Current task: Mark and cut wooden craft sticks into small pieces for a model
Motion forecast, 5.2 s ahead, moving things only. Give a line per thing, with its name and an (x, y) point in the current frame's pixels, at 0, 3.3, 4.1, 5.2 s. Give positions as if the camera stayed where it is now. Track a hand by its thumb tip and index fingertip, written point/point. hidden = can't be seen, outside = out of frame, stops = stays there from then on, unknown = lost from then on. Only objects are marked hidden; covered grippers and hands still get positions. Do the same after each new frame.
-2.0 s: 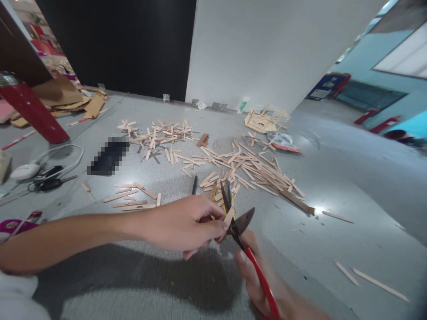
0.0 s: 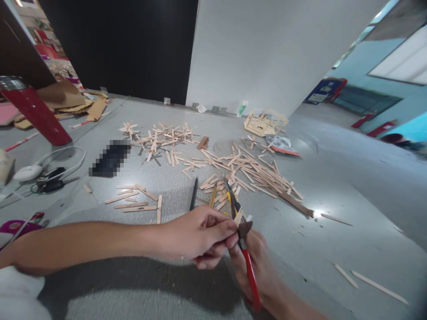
red and yellow handled scissors: (242, 246) (236, 239) (235, 243) hidden
short wooden craft stick: (237, 220) (227, 215) (227, 217) (219, 203)
left hand: (255, 221)/(226, 245) (228, 219)/(218, 244) (228, 227)/(214, 248) (217, 209)/(208, 226)
right hand: (227, 240)/(227, 249) (241, 240)/(217, 252) (238, 245)/(228, 272) unknown

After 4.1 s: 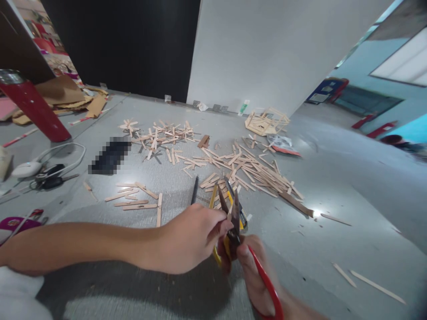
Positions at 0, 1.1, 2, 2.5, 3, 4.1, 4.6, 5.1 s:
short wooden craft stick: (229, 216) (221, 202) (236, 216) (237, 219) (240, 218) (238, 216) (232, 215) (226, 210)
left hand: (230, 226)/(215, 247) (218, 208)/(209, 225) (263, 216)/(221, 236) (261, 216)/(224, 240) (256, 218)/(224, 240) (255, 222)/(228, 244) (247, 219)/(224, 241) (230, 217)/(217, 242)

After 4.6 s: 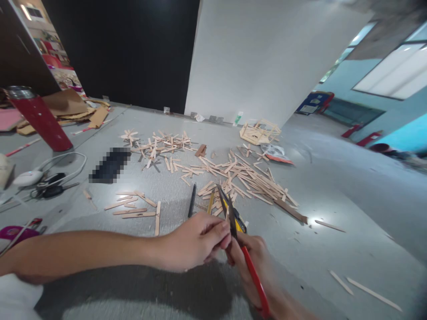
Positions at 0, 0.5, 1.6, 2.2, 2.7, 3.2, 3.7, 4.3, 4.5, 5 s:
red and yellow handled scissors: (239, 244) (234, 240) (234, 237) (235, 236) (240, 227) (237, 223) (240, 222) (239, 223) (237, 231) (234, 241)
short wooden craft stick: (228, 220) (222, 216) (222, 209) (222, 210) (202, 195) (195, 188) hidden hidden hidden hidden
wooden craft stick: hidden hidden hidden hidden hidden hidden hidden (207, 186) (212, 181) (212, 178)
left hand: (241, 224)/(220, 247) (225, 224)/(213, 248) (216, 216)/(210, 231) (216, 219)/(207, 230) (198, 202)/(192, 213) (185, 200)/(187, 205) (192, 200)/(195, 203) (195, 190)/(197, 195) (208, 186)/(208, 192) (201, 186)/(199, 198)
right hand: (223, 234)/(233, 262) (221, 239)/(227, 263) (235, 233)/(215, 247) (232, 228)/(222, 260) (236, 210)/(230, 242) (235, 205)/(226, 233) (236, 204)/(227, 227) (238, 208)/(224, 232) (236, 223)/(218, 242) (235, 234)/(217, 257)

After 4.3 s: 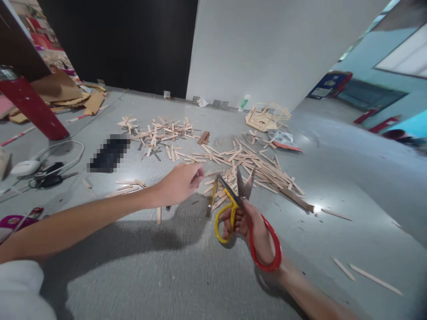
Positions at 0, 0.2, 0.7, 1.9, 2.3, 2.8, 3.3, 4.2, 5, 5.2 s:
red and yellow handled scissors: (243, 212) (241, 221) (237, 230) (234, 232) (233, 231) (245, 221) (241, 231) stops
wooden craft stick: (210, 174) (216, 170) (216, 166) (212, 173) (213, 168) (227, 171) (234, 204) (233, 208) (233, 205) (234, 208)
left hand: (197, 178)/(199, 184) (211, 175)/(211, 181) (204, 174)/(201, 187) (204, 179)/(200, 188) (198, 179)/(203, 177) (217, 183)/(215, 188) (224, 206)/(229, 215) (237, 206)/(223, 229) (237, 208)/(218, 224) (238, 212)/(221, 231)
right hand: (243, 197)/(227, 221) (240, 212)/(221, 231) (239, 224)/(220, 246) (236, 224)/(220, 257) (236, 223)/(220, 255) (242, 220)/(223, 226) (230, 228)/(223, 237) (243, 236)/(219, 230) unknown

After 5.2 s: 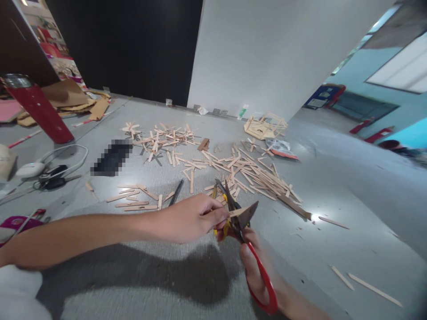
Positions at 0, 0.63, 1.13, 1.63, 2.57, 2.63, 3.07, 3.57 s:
wooden craft stick: (233, 213) (233, 216) (232, 217) (232, 213) (228, 211) (229, 210) (239, 214) (238, 220)
left hand: (236, 217)/(220, 236) (256, 222)/(217, 228) (242, 215)/(220, 232) (240, 215)/(219, 233) (235, 211)/(212, 223) (230, 207)/(211, 221) (237, 218)/(219, 232) (256, 219)/(217, 236)
right hand: (236, 243)/(219, 230) (240, 244)/(221, 253) (237, 237)/(220, 241) (239, 243)/(218, 237) (240, 234)/(221, 250) (238, 234)/(221, 250) (224, 242)/(217, 237) unknown

